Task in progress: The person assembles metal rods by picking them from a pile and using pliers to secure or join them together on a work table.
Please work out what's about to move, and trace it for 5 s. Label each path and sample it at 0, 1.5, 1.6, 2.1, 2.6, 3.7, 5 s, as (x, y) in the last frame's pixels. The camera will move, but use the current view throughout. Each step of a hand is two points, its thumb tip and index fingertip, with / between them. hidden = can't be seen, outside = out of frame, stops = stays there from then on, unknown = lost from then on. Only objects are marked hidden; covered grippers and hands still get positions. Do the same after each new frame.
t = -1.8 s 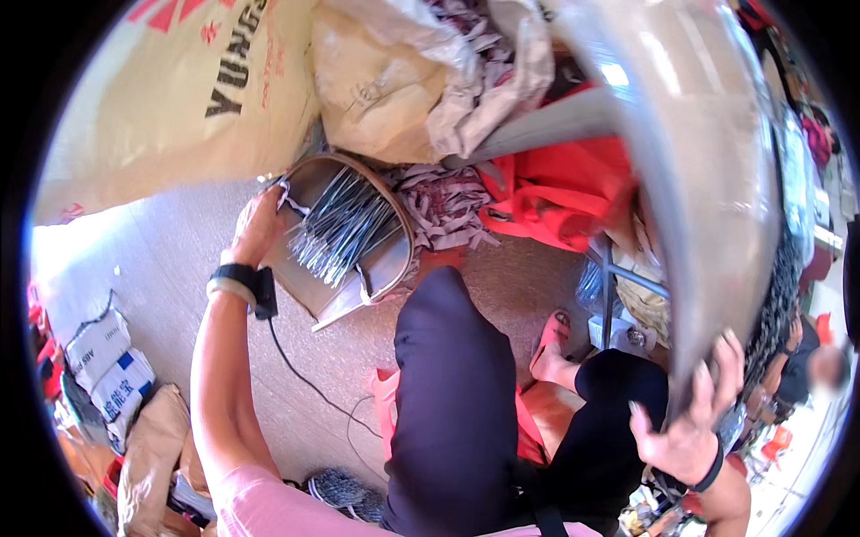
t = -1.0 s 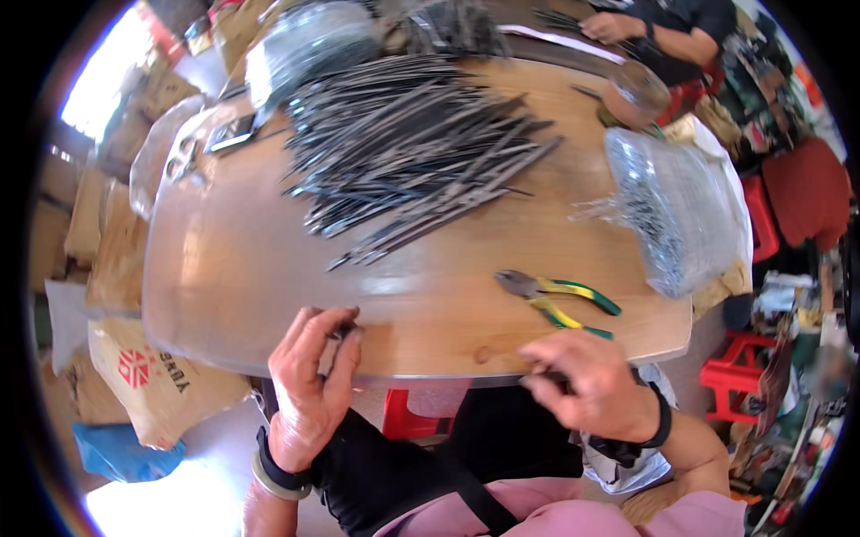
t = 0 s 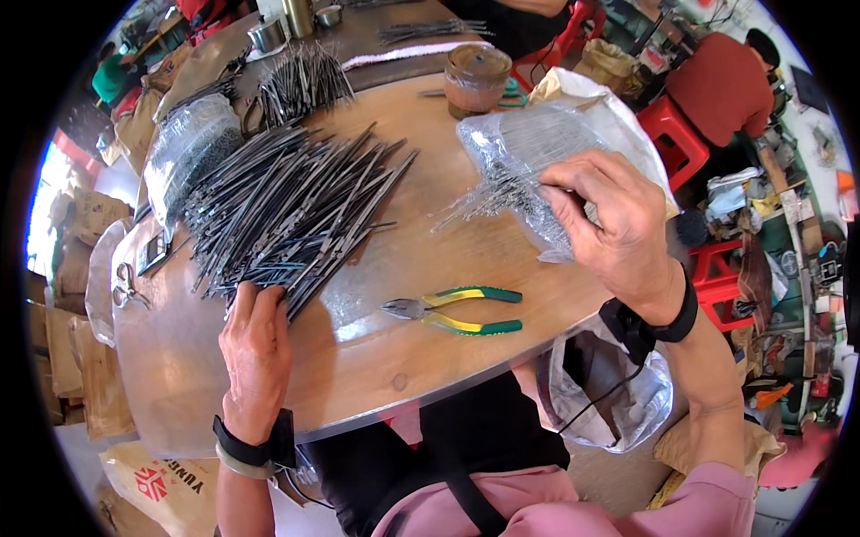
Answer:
yellow and green pliers: (447, 310) (447, 310) (447, 310) (447, 310) (447, 310) (489, 368) (468, 222)
hinged dark metal rod: hidden (386, 426) (387, 428) (398, 439) (401, 452) (395, 388) (248, 394)
thin silver wire: hidden (442, 400) (444, 405) (427, 412) (427, 430) hidden hidden
left hand: (276, 308)/(277, 294) (392, 438)/(385, 426) (389, 440)/(386, 430) (408, 449)/(408, 447) (398, 455)/(405, 443) (387, 409)/(387, 403) (234, 415)/(210, 396)
right hand: (553, 195)/(555, 187) (511, 354)/(515, 349) (505, 369)/(508, 361) (460, 380)/(455, 373) (465, 401)/(449, 394) (486, 442)/(493, 417) (511, 240)/(497, 220)

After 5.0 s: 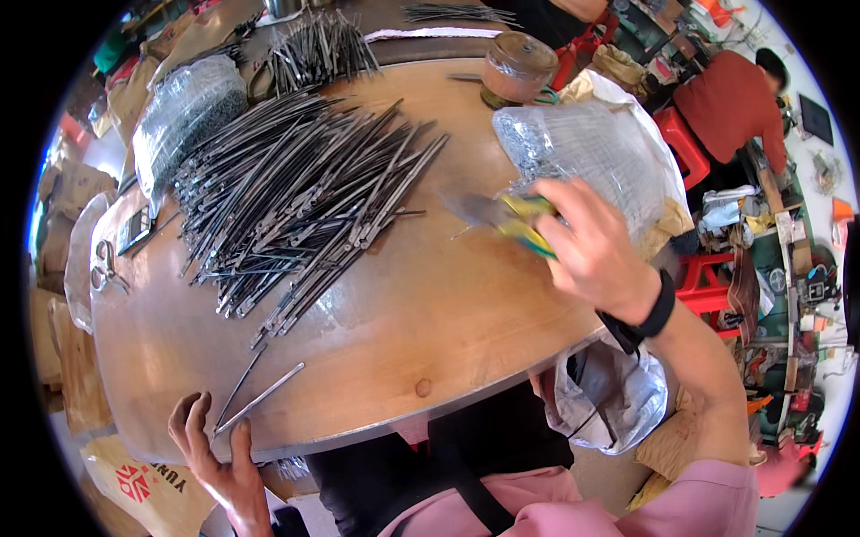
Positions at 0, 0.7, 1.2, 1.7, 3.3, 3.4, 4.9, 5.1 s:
yellow and green pliers: (511, 219) (731, 235) (740, 164) (634, 309) (530, 395) (526, 403) (457, 258) (553, 252)
hinged dark metal rod: hidden hidden (339, 314) (401, 424) (456, 416) (459, 426) (239, 378) (239, 378)
hinged dark metal rod: hidden hidden (381, 282) (381, 282) (381, 282) (381, 282) (371, 314) (404, 346)
thin silver wire: hidden (647, 224) (597, 305) (523, 396) hidden hidden hidden hidden
left hand: (230, 422)/(202, 401) (286, 256)/(285, 264) (306, 362)/(305, 370) (421, 456)/(427, 431) (447, 435)/(452, 436) (447, 437)/(449, 437) (342, 370)/(339, 361) (359, 405)/(361, 399)
right hand: (552, 241)/(543, 220) (693, 252)/(692, 249) (701, 193)/(706, 181) (626, 358)/(614, 340) (533, 432)/(529, 405) (531, 440)/(525, 414) (506, 267)/(508, 258) (574, 279)/(579, 276)

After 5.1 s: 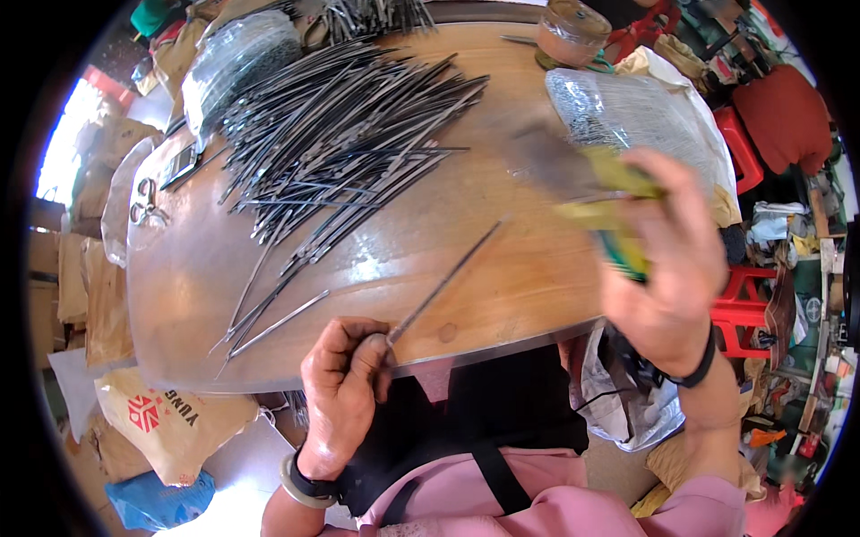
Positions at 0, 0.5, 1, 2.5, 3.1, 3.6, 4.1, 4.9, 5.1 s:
yellow and green pliers: (598, 199) (676, 262) (632, 288) (461, 359) (508, 379) (480, 380) (423, 346) (490, 304) (474, 308)
hinged dark metal rod: (266, 298) (266, 298) (266, 298) (266, 298) (266, 298) (266, 298) (266, 298) (276, 317) (254, 315)
hinged dark metal rod: (437, 289) (399, 361) (452, 390) (432, 374) (451, 383) (434, 378) (317, 293) (284, 313) (257, 310)
thin silver wire: hidden (560, 336) (518, 369) (420, 434) hidden hidden hidden hidden hidden
left hand: (380, 342)/(383, 336) (414, 421)/(424, 382) (459, 408)/(456, 391) (458, 382)/(474, 369) (427, 379)/(430, 377) (406, 375)/(406, 376) (334, 292)/(351, 293) (266, 354)/(248, 322) (233, 349)/(224, 326)
right hand: (618, 229)/(622, 224) (661, 299)/(656, 287) (578, 347)/(585, 327) (524, 375)/(508, 350) (511, 431)/(510, 378) (498, 418)/(496, 385) (427, 400)/(428, 364) (491, 345)/(488, 321) (481, 347)/(473, 320)

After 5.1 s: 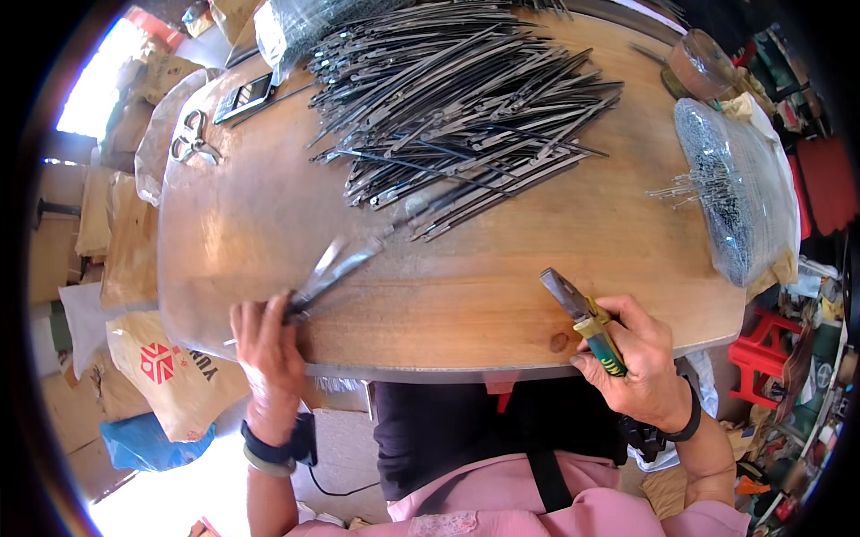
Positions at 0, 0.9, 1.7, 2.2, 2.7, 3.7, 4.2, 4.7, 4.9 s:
yellow and green pliers: (586, 320) (625, 172) (842, 309) (765, 300) (738, 323) (615, 339) (596, 368) (634, 368) (610, 385)
hinged dark metal rod: (316, 285) (280, 265) stops
hinged dark metal rod: (320, 282) (278, 261) stops
hinged dark metal rod: (322, 275) (280, 250) stops
hinged dark metal rod: hidden hidden hidden (486, 279) (543, 383) (544, 384) (531, 417) (533, 356) (566, 391)
thin silver wire: hidden hidden (763, 274) (672, 342) (625, 374) (584, 384) (541, 427) hidden hidden
left hand: (288, 318)/(283, 290) (436, 225)/(435, 215) (420, 224)/(412, 227) (506, 370)/(509, 310) (553, 398)/(552, 388) (551, 414)/(542, 415) (553, 394)/(568, 389) (554, 373)/(561, 377) (555, 387)/(557, 386)
right hand: (583, 360)/(585, 333) (667, 210)/(666, 190) (794, 304)/(801, 294) (756, 322)/(749, 305) (689, 362)/(690, 344) (635, 378)/(640, 349) (630, 394)/(628, 372) (624, 401)/(631, 381) (610, 423)/(615, 391)

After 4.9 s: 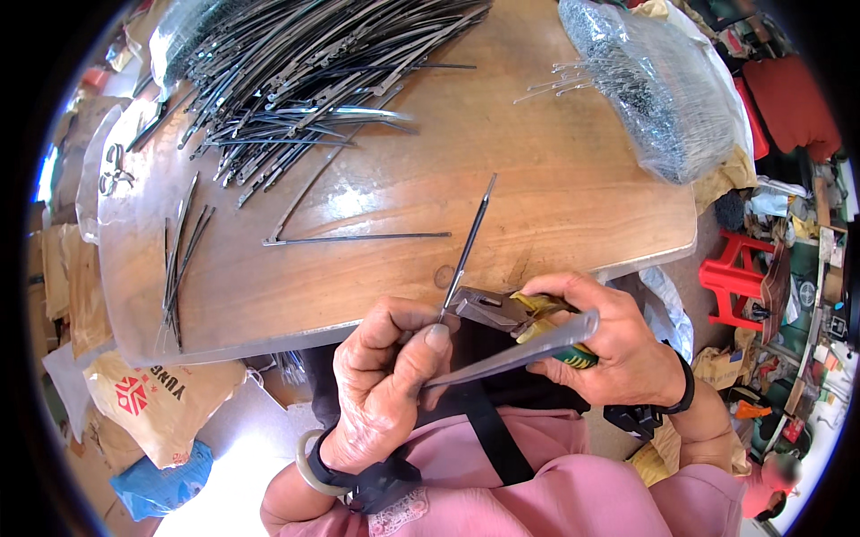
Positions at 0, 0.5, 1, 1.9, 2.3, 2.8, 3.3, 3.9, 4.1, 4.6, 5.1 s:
yellow and green pliers: (527, 322) (508, 325) (403, 316) (787, 123) (708, 204) (672, 216) (654, 224) (537, 265) (479, 281) (454, 328) (569, 295)
hinged dark metal rod: (464, 336) (454, 334) (340, 298) (220, 249) stops
hinged dark metal rod: (316, 230) (316, 230) (316, 230) (293, 227) (360, 311) (410, 292) (423, 326) (439, 339) (441, 334) (416, 368) (453, 307)
thin silver wire: hidden hidden hidden (627, 124) (592, 206) (527, 330) (509, 327) (488, 323) (472, 336) (424, 399) hidden
left hand: (436, 332)/(444, 330) (426, 328)/(431, 331) (325, 326)/(329, 332) (268, 273)/(272, 263) (354, 401)/(341, 331) (442, 356)/(450, 313) (436, 349)/(435, 339) (442, 372)/(441, 368) (447, 378)/(445, 376) (414, 370)/(445, 330) (437, 335)/(445, 331)
right hand: (538, 368)/(534, 329) (527, 377)/(526, 331) (467, 352)/(468, 307) (759, 157)/(752, 119) (678, 228)/(673, 221) (656, 272)/(640, 259) (669, 269)/(654, 254) (561, 297)/(561, 266) (534, 302)/(517, 280) (534, 335)/(512, 314) (545, 341)/(556, 316)

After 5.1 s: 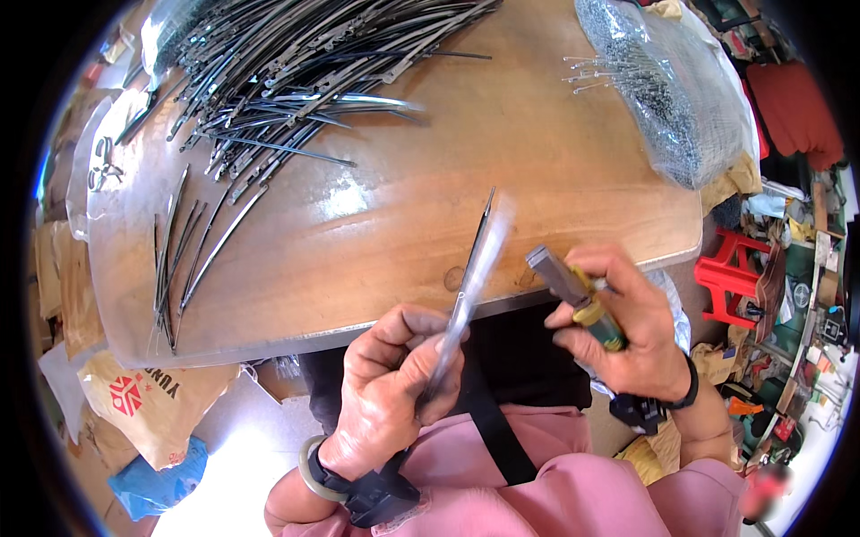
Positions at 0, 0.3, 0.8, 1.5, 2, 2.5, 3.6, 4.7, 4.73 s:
yellow and green pliers: (580, 298) (533, 333) (468, 359) (496, 310) (542, 39) (813, 137) (649, 204) (463, 337) (460, 342)
hinged dark metal rod: (461, 309) (466, 338) (420, 370) (295, 275) (236, 292) stops
hinged dark metal rod: hidden hidden hidden hidden hidden hidden (389, 310) (430, 320) (430, 317)
thin silver wire: hidden hidden hidden hidden hidden (705, 136) (500, 310) (420, 424) (423, 422)
left hand: (446, 341)/(454, 336) (448, 346)/(434, 339) (402, 362)/(376, 356) (323, 273)/(320, 279) (196, 310)/(172, 292) (270, 150)/(272, 131) (420, 349)/(422, 331) (462, 373)/(470, 354) (471, 374)/(474, 356)
right hand: (556, 345)/(567, 319) (542, 387)/(544, 342) (514, 393)/(510, 352) (513, 347)/(531, 308) (603, 89)/(594, 64) (766, 170)/(759, 144) (642, 263)/(632, 247) (539, 340)/(525, 325) (537, 344)/(525, 330)

